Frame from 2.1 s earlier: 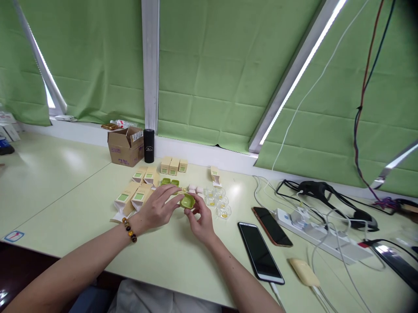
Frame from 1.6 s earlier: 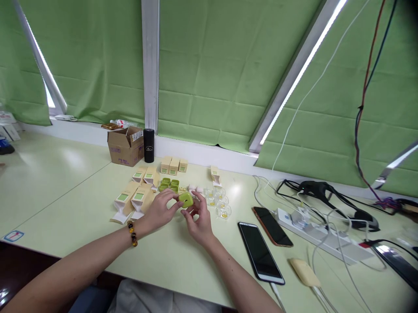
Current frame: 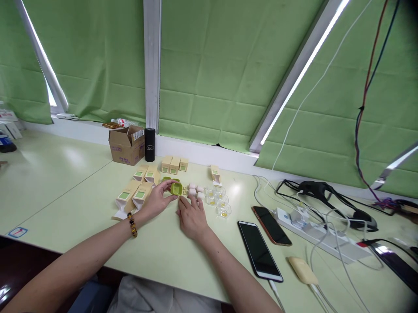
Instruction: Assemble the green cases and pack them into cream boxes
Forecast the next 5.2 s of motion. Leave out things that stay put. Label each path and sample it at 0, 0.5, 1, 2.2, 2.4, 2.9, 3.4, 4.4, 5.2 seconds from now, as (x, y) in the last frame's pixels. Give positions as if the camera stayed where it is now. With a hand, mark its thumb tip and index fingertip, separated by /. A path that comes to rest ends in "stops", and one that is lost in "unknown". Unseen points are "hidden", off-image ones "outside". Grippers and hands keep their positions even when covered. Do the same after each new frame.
green square case cap: (176, 189) (178, 187) (181, 191) (185, 202) (184, 202) (184, 204) (184, 203) (183, 197) (186, 200)
small cream pull loop: hidden hidden (188, 205) (188, 202) hidden hidden hidden hidden (181, 197)
left hand: (178, 196)/(177, 182) (180, 194)/(179, 180) (182, 198)/(183, 184) (186, 209)/(186, 194) (186, 210)/(186, 195) (187, 212)/(187, 197) (186, 213)/(187, 198) (184, 204)/(184, 190) (182, 197)/(182, 199)
right hand: (180, 210)/(177, 202) (188, 210)/(180, 210) (190, 209)/(184, 205) (192, 202)/(188, 201) (191, 203)/(187, 201) (190, 203)/(186, 205) (189, 203)/(185, 205) (191, 206)/(190, 194) (190, 205)/(189, 194)

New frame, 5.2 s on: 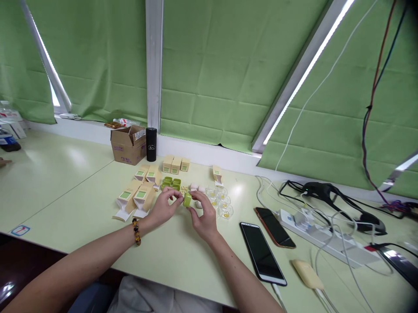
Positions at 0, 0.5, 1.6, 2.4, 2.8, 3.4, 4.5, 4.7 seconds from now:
left hand: (184, 197)/(183, 199) (183, 197)/(182, 200) (179, 192)/(179, 194) (184, 203)/(189, 191) (183, 204)/(189, 191) (183, 203)/(189, 190) (182, 195)/(182, 196) (180, 194)/(179, 205)
right hand: (191, 206)/(190, 194) (191, 206)/(190, 195) (192, 204)/(193, 192) (191, 207)/(187, 199) (192, 208)/(185, 198) (191, 208)/(184, 200) (189, 209)/(191, 193) (189, 207)/(189, 194)

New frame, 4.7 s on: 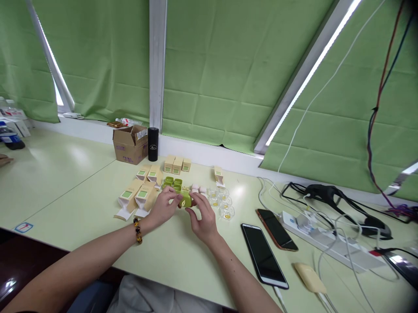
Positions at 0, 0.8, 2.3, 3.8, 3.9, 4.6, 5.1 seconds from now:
green square case cap: (185, 202) (187, 202) (180, 188) (185, 195) (185, 196) (186, 198) (186, 199)
small cream pull loop: (184, 203) hidden hidden (180, 194) (180, 194) hidden hidden
white rounded insert: hidden hidden (198, 195) (192, 199) stops
left hand: (181, 194)/(180, 205) (185, 205)/(192, 195) (181, 192)/(183, 185) (186, 197)/(185, 189) (186, 198)/(185, 190) (188, 201)/(185, 191) (189, 203)/(186, 192)
right hand: (190, 208)/(190, 194) (194, 203)/(196, 191) (203, 195)/(195, 197) (191, 198)/(190, 195) stops

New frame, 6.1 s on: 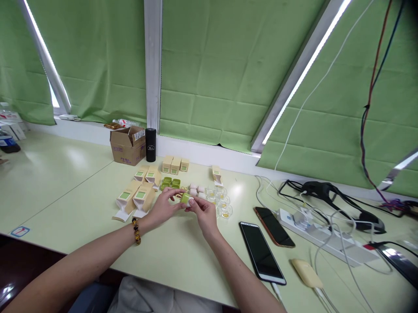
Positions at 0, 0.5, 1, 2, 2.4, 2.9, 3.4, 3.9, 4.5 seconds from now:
left hand: (187, 203)/(185, 192) (187, 206)/(187, 192) (186, 199)/(185, 188) (188, 201)/(192, 199) (188, 200)/(190, 195) (190, 203)/(192, 200) (187, 200)/(191, 200) (188, 202)/(188, 193) (186, 205)/(186, 193)
right hand: (189, 198)/(185, 197) (188, 199)/(189, 197) (186, 206)/(188, 193) (189, 207)/(184, 195) (189, 207)/(185, 192) (187, 207)/(185, 191) (187, 206)/(187, 192) (189, 203)/(194, 189) (187, 204)/(194, 190)

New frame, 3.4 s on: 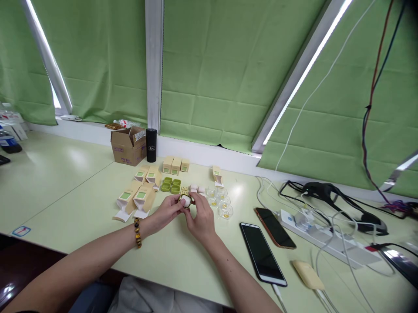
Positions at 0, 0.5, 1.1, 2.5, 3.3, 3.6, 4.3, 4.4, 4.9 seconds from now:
green square case cap: (187, 198) (192, 199) (184, 200) (173, 188) (173, 187) (174, 187) (178, 189) stops
small cream pull loop: hidden hidden (185, 201) (171, 188) (171, 184) (170, 184) (173, 184) stops
white rounded insert: (185, 201) (187, 198) hidden hidden hidden hidden (181, 194) stops
clear plastic case cover: hidden hidden hidden (193, 195) (194, 196) (192, 198) (185, 197) stops
left hand: (187, 200)/(191, 201) (189, 203)/(188, 193) (186, 206)/(186, 193) (178, 190)/(174, 183) (177, 191)/(173, 181) (177, 190)/(174, 182) (177, 190)/(180, 183) stops
right hand: (187, 206)/(188, 193) (190, 203)/(195, 189) (188, 204)/(195, 191) (195, 192)/(194, 196) (189, 200)/(195, 197) (189, 201)/(194, 190) (181, 203)/(190, 190) stops

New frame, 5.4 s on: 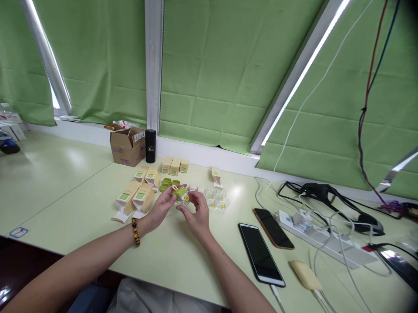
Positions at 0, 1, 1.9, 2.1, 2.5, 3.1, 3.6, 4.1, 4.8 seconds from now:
green square case cap: (181, 192) (185, 194) (185, 194) (188, 192) (189, 192) (189, 193) (180, 194) (184, 169) (181, 181)
small cream pull loop: (175, 187) (181, 189) (184, 188) (184, 188) (184, 189) (182, 191) hidden hidden hidden
white rounded insert: (183, 197) hidden hidden hidden (192, 195) hidden hidden hidden hidden
clear plastic case cover: (184, 200) (188, 197) (190, 196) (191, 196) (192, 196) (194, 195) (187, 196) (185, 173) (182, 184)
left hand: (179, 195)/(183, 186) (180, 197)/(179, 187) (180, 195)/(183, 189) (182, 198)/(184, 188) (182, 199)/(185, 188) (181, 197)/(180, 188) (183, 199)/(180, 187) (184, 176)/(187, 167) (182, 186)/(185, 178)
right hand: (178, 204)/(188, 194) (182, 202)/(192, 191) (184, 200)/(194, 188) (197, 193)/(197, 189) (199, 192)/(192, 194) (189, 198)/(200, 188) (184, 206)/(191, 189) (176, 216)/(173, 207) (182, 211)/(179, 207)

